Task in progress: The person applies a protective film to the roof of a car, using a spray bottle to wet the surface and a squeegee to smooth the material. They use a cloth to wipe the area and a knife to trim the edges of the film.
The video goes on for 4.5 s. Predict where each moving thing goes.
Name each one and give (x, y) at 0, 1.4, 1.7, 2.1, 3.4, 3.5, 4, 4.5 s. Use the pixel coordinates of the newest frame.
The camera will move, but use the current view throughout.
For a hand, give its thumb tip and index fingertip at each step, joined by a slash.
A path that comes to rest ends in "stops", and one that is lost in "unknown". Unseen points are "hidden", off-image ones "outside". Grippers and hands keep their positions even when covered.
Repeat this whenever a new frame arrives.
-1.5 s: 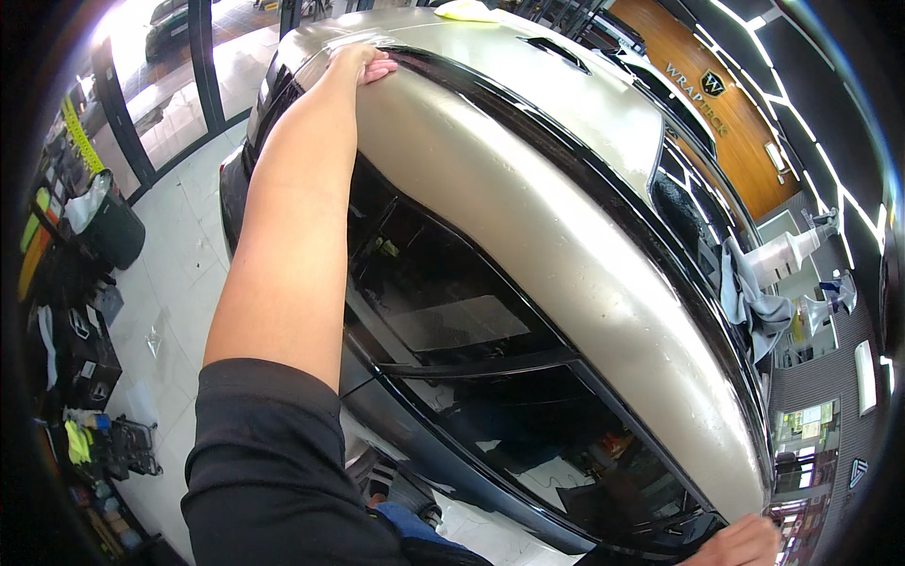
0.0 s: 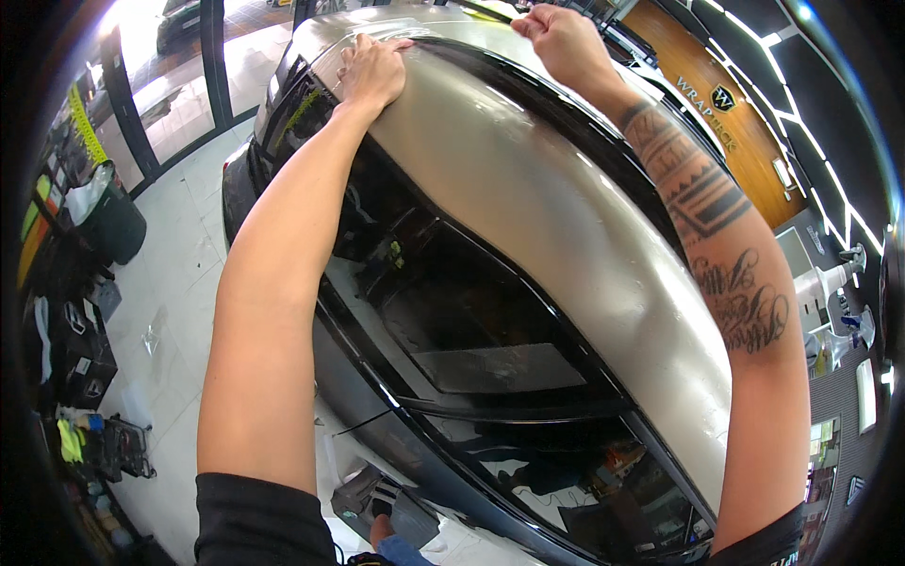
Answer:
slim metal utility knife: (491, 14) (420, 39) (424, 40) (422, 40) (446, 42) (436, 38) stops
left hand: (390, 54)/(406, 42) (397, 52)/(410, 33) (409, 44)/(411, 35) (400, 42)/(408, 33) (409, 58)/(411, 39) (401, 45)/(398, 32) (414, 32)/(410, 37) (408, 41)/(404, 45)
right hand: (521, 24)/(524, 24) (439, 44)/(445, 48) (440, 44)/(446, 48) (447, 36)/(452, 38) (483, 41)/(491, 51) (467, 27)/(477, 34) (461, 40)/(477, 49) (453, 35)/(466, 41)

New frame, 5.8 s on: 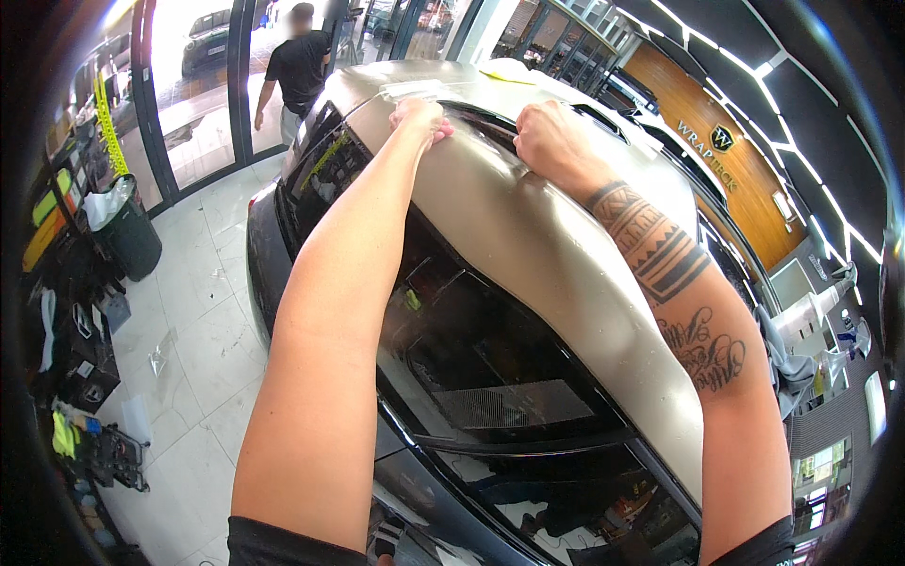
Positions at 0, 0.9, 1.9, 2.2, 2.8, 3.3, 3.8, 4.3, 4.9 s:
slim metal utility knife: (492, 129) (499, 122) (520, 146) (525, 150) (529, 153) (546, 162) (562, 172) (582, 184) (580, 182)
left hand: (434, 111)/(442, 115) (467, 126)/(465, 128) (464, 122)/(467, 124) (464, 123)/(467, 124) (479, 131)/(451, 121) (474, 131)/(441, 119) (486, 128)/(481, 125) (482, 132)/(480, 124) (526, 152)/(519, 141)
right hand: (518, 137)/(530, 142) (524, 140)/(526, 145) (551, 149)/(551, 151) (556, 154)/(558, 155) (561, 150)/(564, 155) (582, 170)/(581, 172) (587, 183)/(597, 186) (614, 198)/(613, 203) (601, 196)/(611, 204)

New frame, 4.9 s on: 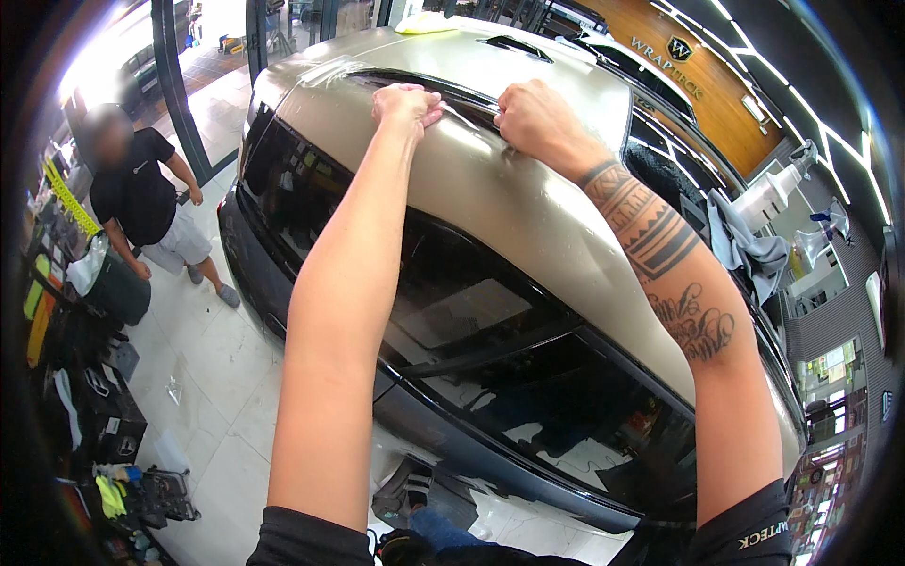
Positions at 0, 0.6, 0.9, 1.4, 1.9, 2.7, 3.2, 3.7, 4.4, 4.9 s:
slim metal utility knife: (478, 108) (480, 109) (481, 103) (473, 101) (551, 112) (593, 136) (537, 433) (551, 507) (644, 536) (626, 520)
left hand: (434, 96)/(426, 88) (434, 107)/(431, 96) (429, 108)/(432, 96) (417, 106)/(412, 102) (408, 81)/(397, 87) (405, 128)/(394, 128) (547, 442)/(550, 434) (550, 511)/(560, 499) (636, 557)/(624, 555) (620, 543)/(597, 545)
right hand: (501, 114)/(513, 119) (508, 118)/(515, 121) (504, 113)/(513, 119) (495, 112)/(503, 115) (580, 140)/(583, 138) (609, 166)/(609, 162) (565, 462)/(567, 455) (577, 548)/(580, 532) (705, 506)/(687, 509) (685, 504)/(669, 507)

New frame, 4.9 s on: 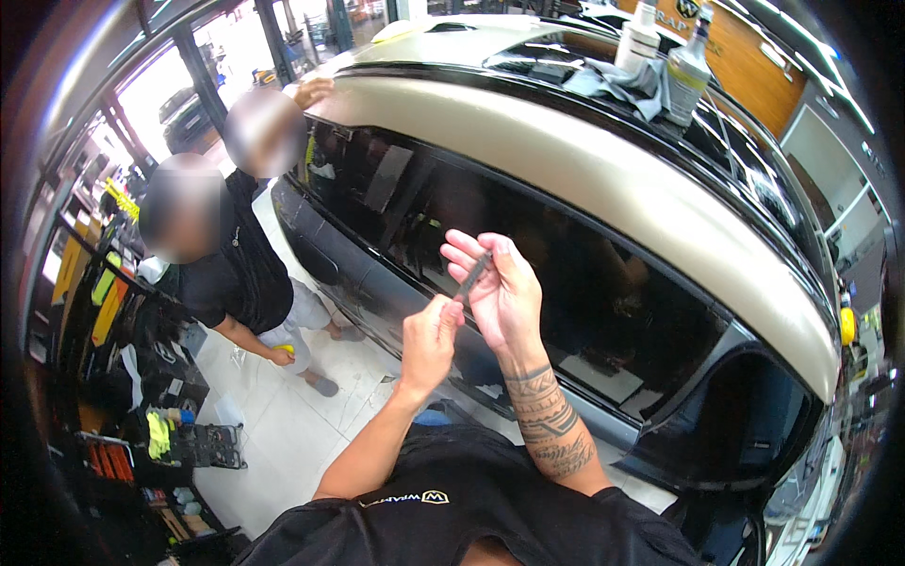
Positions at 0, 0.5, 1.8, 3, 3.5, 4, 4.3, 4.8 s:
slim metal utility knife: (470, 280) (463, 306) (344, 372) (410, 245) (380, 62) (337, 65) (337, 75) (337, 77)
left hand: (459, 300)/(457, 322) (454, 323)/(445, 334) (358, 374)/(356, 369) (420, 246)/(427, 243) (384, 94)/(381, 89) (399, 99)/(396, 89) stops
right hand: (509, 241)/(483, 239) (492, 270)/(473, 267) (384, 365)/(373, 366) (430, 262)/(422, 262) (392, 64)/(393, 66) (343, 64)/(352, 61) (341, 70)/(347, 67) (344, 72)/(348, 70)

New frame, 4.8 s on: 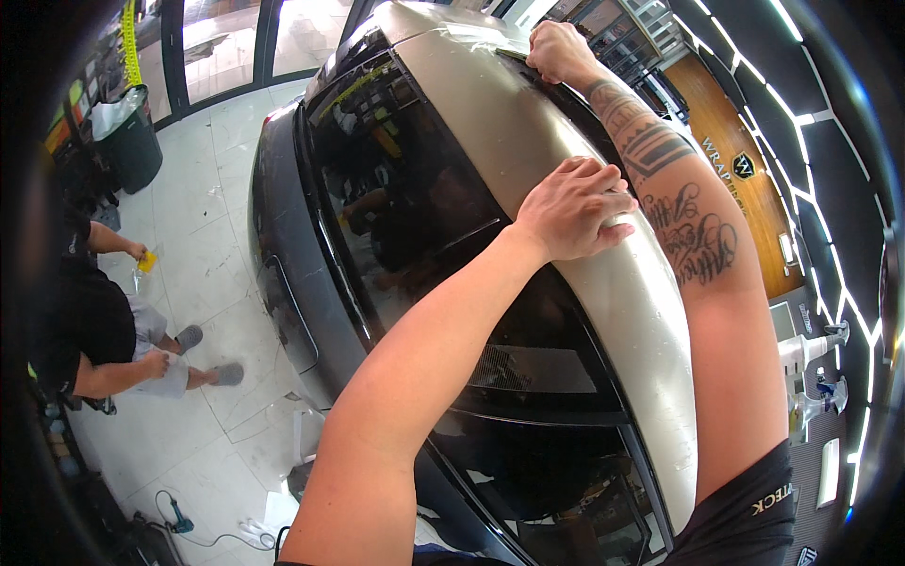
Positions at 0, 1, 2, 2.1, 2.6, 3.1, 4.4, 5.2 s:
slim metal utility knife: (515, 55) (518, 57) (533, 66) (534, 68) (547, 76) (564, 90) (610, 133) (606, 125)
left hand: (631, 232)/(626, 208) (635, 234)/(624, 211) (632, 229)/(632, 208) (631, 228)/(632, 207) (629, 228)/(632, 205) (628, 222)/(631, 202) (310, 446)/(310, 435) (568, 126)/(574, 97)
right hand: (531, 61)/(539, 63) (537, 58)/(542, 61) (550, 70)/(560, 75) (551, 72)/(562, 76) (560, 83)/(574, 90) (574, 95)/(591, 106) (615, 139)/(632, 155) (616, 137)/(627, 146)

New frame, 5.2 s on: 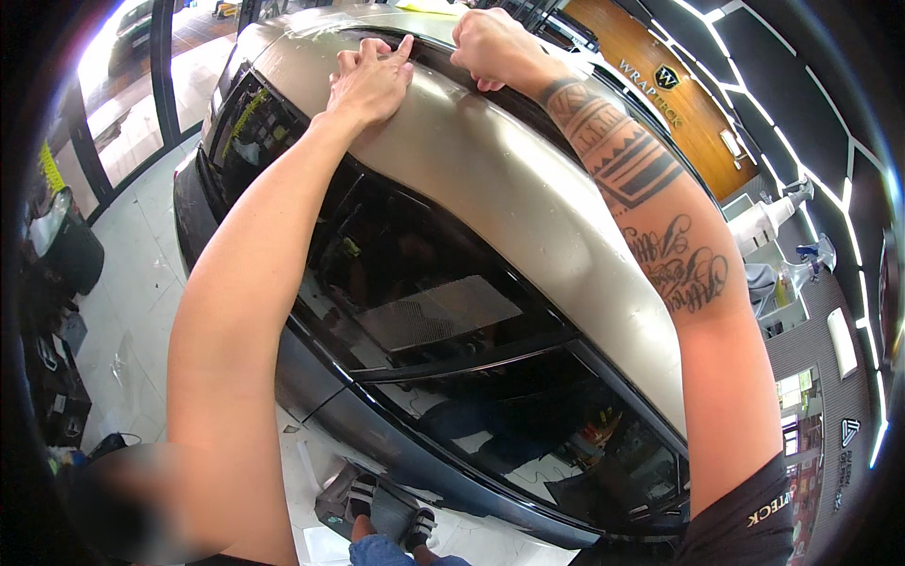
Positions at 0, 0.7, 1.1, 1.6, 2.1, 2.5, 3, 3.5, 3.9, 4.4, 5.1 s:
slim metal utility knife: (441, 50) (436, 48) (469, 51) (508, 73) (551, 103) (590, 137) (638, 179) (678, 219) (699, 250) (717, 279) (709, 289)
left hand: (410, 68)/(412, 41) (298, 416)/(286, 379) (280, 543)/(265, 522) outside outside/(291, 565) outside outside outside outside outside (656, 295)/(674, 284)
right hand: (455, 57)/(472, 61) (454, 45)/(471, 51) (474, 65)/(496, 76) (512, 83)/(533, 96) (559, 117)/(580, 132) (601, 150)/(617, 165) (648, 195)/(657, 209) (681, 239)/(689, 248) (701, 269)/(708, 272) (717, 298)/(724, 303) (718, 308)/(718, 311)

